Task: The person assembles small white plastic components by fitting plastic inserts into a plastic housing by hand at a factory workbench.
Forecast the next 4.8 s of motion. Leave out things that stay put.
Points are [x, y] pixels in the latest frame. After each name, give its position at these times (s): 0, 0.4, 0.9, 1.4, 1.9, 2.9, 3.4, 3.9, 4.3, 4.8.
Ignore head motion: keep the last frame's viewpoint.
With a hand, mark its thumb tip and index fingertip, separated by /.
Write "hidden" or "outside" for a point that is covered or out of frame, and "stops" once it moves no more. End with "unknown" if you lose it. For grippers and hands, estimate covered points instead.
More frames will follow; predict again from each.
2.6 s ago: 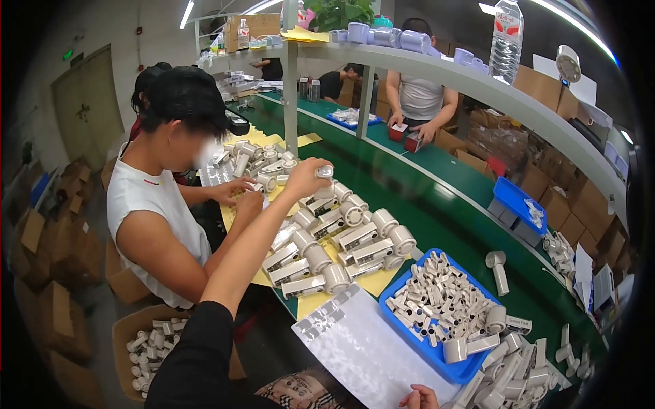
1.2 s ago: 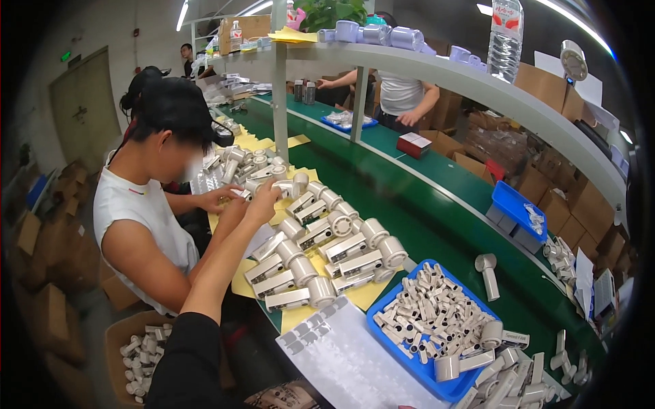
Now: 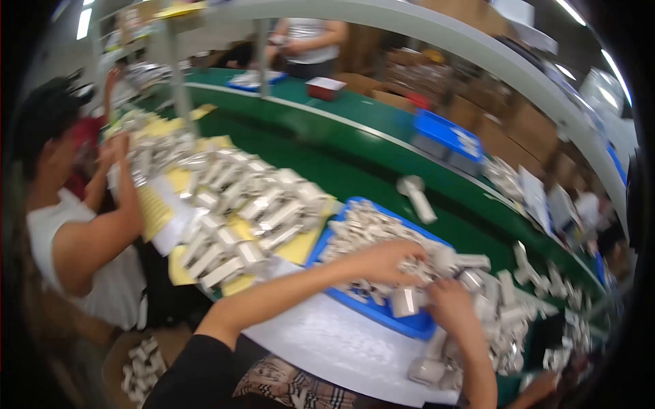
white handheld fan: [411, 299] [358, 323] [344, 338] [349, 334] [344, 331] [343, 331] [329, 331] [337, 343] [343, 329] [206, 314]
white plastic insert with black button: hidden [387, 292] [375, 288] [353, 354] [348, 338] [337, 333] [329, 337] hidden hidden hidden
left hand: [413, 280]/[420, 258] [331, 348]/[345, 320] [310, 366]/[320, 346] [320, 356]/[328, 333] [325, 347]/[336, 328] [327, 340]/[333, 327] [322, 345]/[330, 334] [320, 351]/[327, 339] [310, 342]/[320, 321] [205, 309]/[204, 296]
right hand: [427, 305]/[429, 290] [383, 305]/[388, 285] [374, 289]/[376, 282] [353, 348]/[354, 339] [347, 343]/[351, 329] [339, 343]/[344, 333] [335, 343]/[339, 334] [327, 358]/[333, 336] [334, 343]/[340, 321] [260, 296]/[263, 292]

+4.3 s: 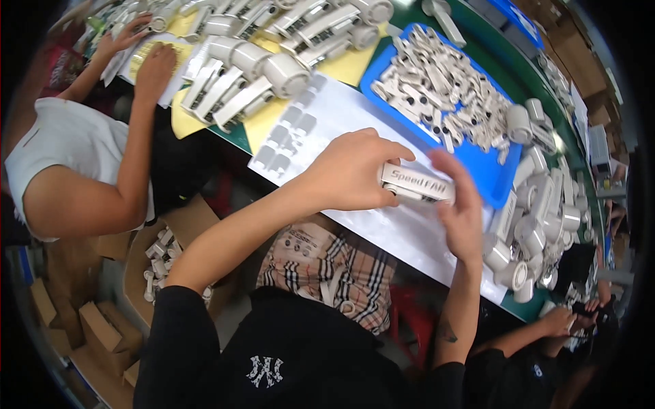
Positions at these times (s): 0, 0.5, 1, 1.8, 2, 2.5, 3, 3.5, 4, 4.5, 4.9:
white handheld fan: [407, 182] [220, 163] [238, 160] [409, 196] [411, 197] [411, 199] [412, 199] [411, 200] [405, 204] [371, 190] outside
gray sticker: hidden hidden [302, 112] [437, 195] [438, 192] [434, 193] [430, 191] [430, 191] [417, 218] hidden hidden
left hand: [383, 194]/[401, 158] [210, 127]/[210, 109] [217, 116]/[241, 99] [428, 208]/[434, 178] [433, 208]/[436, 177] [431, 208]/[431, 179] [432, 208]/[431, 178] [430, 209]/[429, 181] [415, 234]/[439, 190] [334, 290]/[391, 224] outside
right hand: [431, 195]/[438, 158] [305, 120]/[309, 114] [304, 114]/[313, 105] [443, 202]/[487, 137] [442, 200]/[483, 138] [437, 202]/[474, 142] [432, 202]/[471, 146] [434, 198]/[456, 155] [434, 209]/[408, 191] [425, 340]/[411, 326] [403, 275]/[397, 240]

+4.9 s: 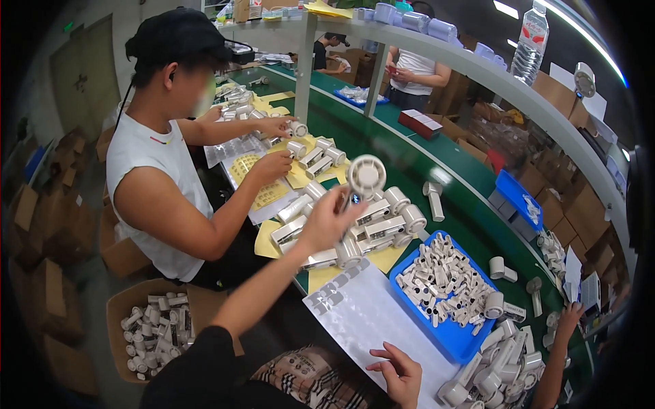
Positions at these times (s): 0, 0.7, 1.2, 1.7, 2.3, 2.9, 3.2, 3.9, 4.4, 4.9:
white handheld fan: [359, 189] [313, 153] [329, 171] stops
white handheld fan: [434, 199] [434, 199] [438, 187] [439, 187] [501, 237] [423, 330] [406, 339] [399, 324] [399, 333] [389, 336]
white plastic insert with black button: hidden hidden [443, 277] [465, 276] [483, 281] [458, 342] [432, 337] [403, 325] [397, 333] hidden
left hand: [364, 206]/[354, 198] [344, 176]/[333, 165] [436, 200]/[441, 190] [427, 197]/[436, 191] [491, 217]/[485, 205] [425, 350]/[436, 324] [395, 350]/[420, 332] [391, 330]/[403, 318] [386, 335]/[396, 326] [382, 341]/[392, 328]
right hand: [382, 360]/[382, 345] [441, 300]/[445, 289] [441, 284]/[446, 278] [463, 279]/[467, 273] [480, 284]/[483, 276] [456, 348]/[460, 337] [433, 347]/[440, 336] [407, 335]/[411, 325] [396, 341]/[407, 326] [385, 348]/[398, 329]

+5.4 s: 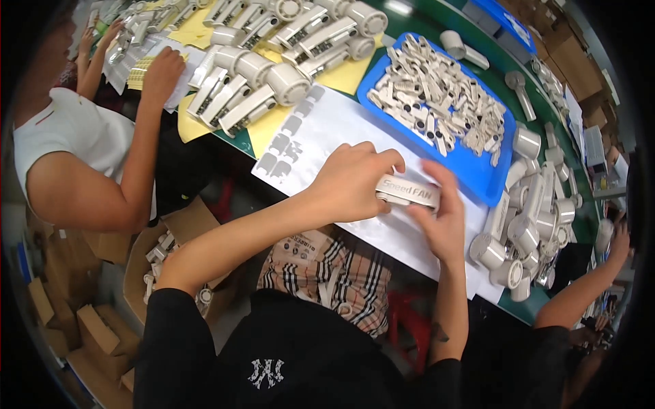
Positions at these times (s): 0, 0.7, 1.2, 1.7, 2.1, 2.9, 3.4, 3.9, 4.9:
white handheld fan: [401, 190] [205, 110] [230, 131] [410, 179] [422, 182] stops
gray sticker: hidden hidden [290, 140] [462, 183] [444, 190] stops
left hand: [380, 202]/[390, 175] [177, 120]/[205, 93] [191, 118]/[221, 101] [418, 193]/[435, 173] [437, 203]/[440, 177] stops
right hand: [409, 195]/[420, 169] [292, 147]/[296, 128] [298, 140]/[302, 128] [467, 189]/[504, 153] [448, 197]/[484, 162] [437, 197]/[474, 162] stops

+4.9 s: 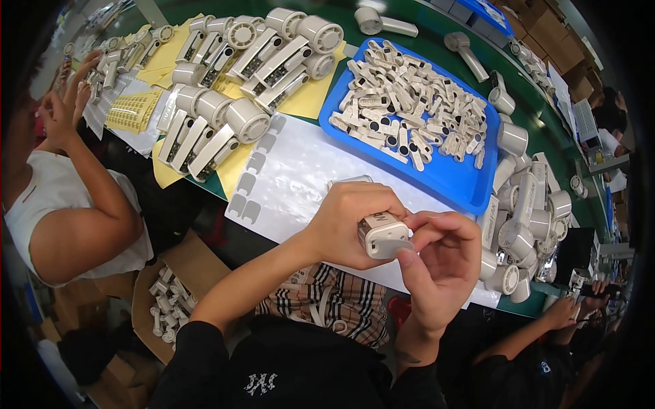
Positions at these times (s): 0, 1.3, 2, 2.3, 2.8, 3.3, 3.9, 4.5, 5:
white handheld fan: [381, 232] [381, 230] [380, 278] [328, 254] outside [177, 35] hidden hidden hidden
white handheld fan: [383, 24] [383, 24] [383, 24] [383, 24] [383, 24] [383, 24] [383, 24] outside hidden
white handheld fan: [465, 54] [465, 54] [465, 54] [465, 54] [465, 54] [465, 54] [465, 54] [465, 54] outside
white handheld fan: [500, 95] [500, 95] [500, 95] [500, 95] [500, 95] [500, 95] [500, 95] [465, 54] [481, 34]
left hand: [402, 249]/[396, 223] [403, 248]/[399, 223] [378, 295]/[405, 249] [280, 320]/[301, 295] [183, 7]/[162, 11] [191, 22]/[180, 15] outside outside outside
right hand: [394, 257]/[431, 214] [392, 253]/[429, 215] [423, 290]/[402, 259] [414, 328]/[402, 305] [413, 281]/[407, 241] [572, 65]/[556, 47] unknown

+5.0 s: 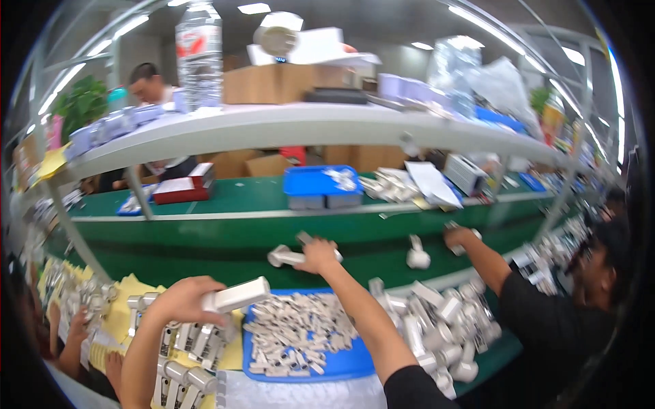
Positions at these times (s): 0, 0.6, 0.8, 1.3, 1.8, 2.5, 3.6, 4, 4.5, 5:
white handheld fan: [230, 298] outside outside outside outside outside outside outside outside [310, 408]
white handheld fan: [289, 257] outside hidden hidden hidden hidden hidden hidden hidden hidden
white handheld fan: [319, 247] outside hidden hidden hidden hidden hidden hidden hidden hidden
white plastic insert with black button: hidden hidden hidden hidden hidden hidden [315, 368] [300, 408] outside [316, 406]
left hand: [224, 325]/[224, 293] outside outside outside outside outside/[293, 408] outside outside/[293, 406] outside/[299, 406] outside/[309, 402]
right hand: [296, 268]/[308, 254] outside unknown

